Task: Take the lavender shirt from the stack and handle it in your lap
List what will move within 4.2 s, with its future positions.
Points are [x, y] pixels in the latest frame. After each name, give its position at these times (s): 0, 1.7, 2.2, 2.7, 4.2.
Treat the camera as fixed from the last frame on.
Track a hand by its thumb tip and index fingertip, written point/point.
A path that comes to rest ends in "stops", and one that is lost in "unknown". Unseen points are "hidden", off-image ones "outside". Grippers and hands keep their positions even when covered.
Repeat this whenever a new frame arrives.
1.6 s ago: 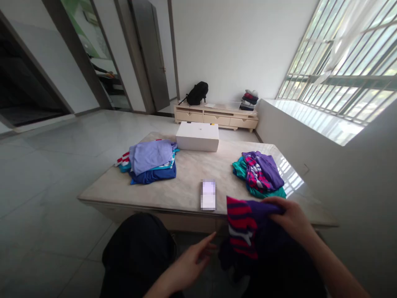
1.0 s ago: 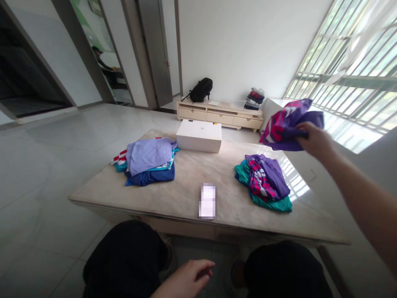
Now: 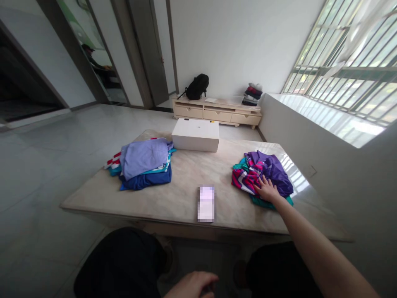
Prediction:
lavender shirt: [145, 156] [145, 157] [219, 224] [234, 244] [224, 260]

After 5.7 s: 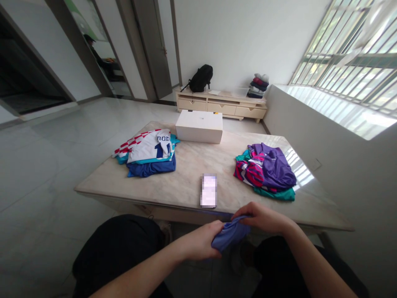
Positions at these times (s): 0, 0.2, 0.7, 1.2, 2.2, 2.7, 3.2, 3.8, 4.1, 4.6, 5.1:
lavender shirt: [231, 233] [227, 231] [233, 224] [230, 223] [279, 200] [282, 257] [263, 231] [218, 242] [224, 239] [221, 232] [208, 237]
left hand: [220, 260]/[231, 230] [216, 250]/[233, 228] [225, 250]/[230, 250] [208, 288]/[211, 280] [202, 282]/[207, 281] [237, 272]/[245, 232] [232, 241]/[229, 239] [224, 228]/[223, 224] [219, 243]/[221, 234] [197, 235]/[201, 235] [199, 228]/[205, 226]
right hand: [241, 222]/[235, 224] [239, 213]/[247, 222] [245, 199]/[248, 207] [251, 182]/[248, 187] unknown

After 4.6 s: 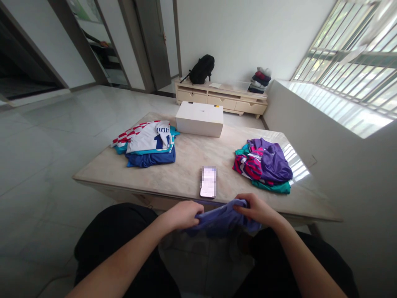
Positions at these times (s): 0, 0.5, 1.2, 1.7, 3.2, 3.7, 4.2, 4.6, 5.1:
lavender shirt: [220, 220] [208, 224] [211, 220] [214, 219] [209, 216] [206, 221] [211, 221] [212, 220] [208, 213]
left hand: [197, 222]/[200, 223] [200, 215]/[205, 214] [190, 219]/[194, 216] [186, 212]/[194, 215] [176, 210]/[175, 218] [182, 208]/[177, 222] [182, 201]/[182, 206] [185, 210]/[187, 203] [189, 193]/[184, 193]
right hand: [235, 209]/[236, 211] [221, 227]/[216, 216] [238, 215]/[229, 209] [240, 214]/[230, 204] [247, 216]/[239, 218] [245, 222]/[233, 225] [250, 229]/[242, 219] [247, 217]/[245, 212] [241, 204]/[242, 205]

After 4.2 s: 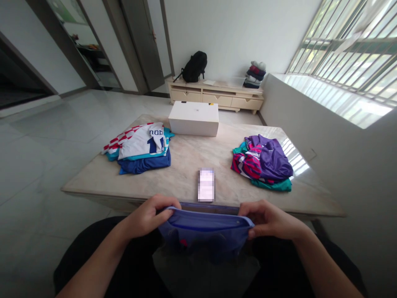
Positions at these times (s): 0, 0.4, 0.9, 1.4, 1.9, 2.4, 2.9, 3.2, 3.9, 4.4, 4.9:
lavender shirt: [208, 232] [209, 230] [205, 221] [209, 226] [201, 240] [206, 235] [209, 228] [212, 229] [213, 230] [221, 230] [219, 235]
left hand: [175, 212]/[177, 216] [180, 221]/[182, 212] [184, 201]/[178, 201] [200, 219]/[193, 216] [218, 225]/[209, 222] [214, 234]/[207, 228] [216, 233]/[208, 231] [219, 243]/[207, 239] [212, 227]/[203, 230] [213, 236]/[210, 231] [218, 243]/[211, 234]
right hand: [251, 240]/[242, 227] [247, 224]/[245, 218] [240, 210]/[242, 209] [228, 231]/[231, 227] [207, 239]/[205, 232] [209, 229]/[210, 237] [215, 218]/[214, 232] [222, 234]/[214, 205] [219, 225]/[221, 224] [228, 232]/[217, 224] [224, 245]/[215, 229]

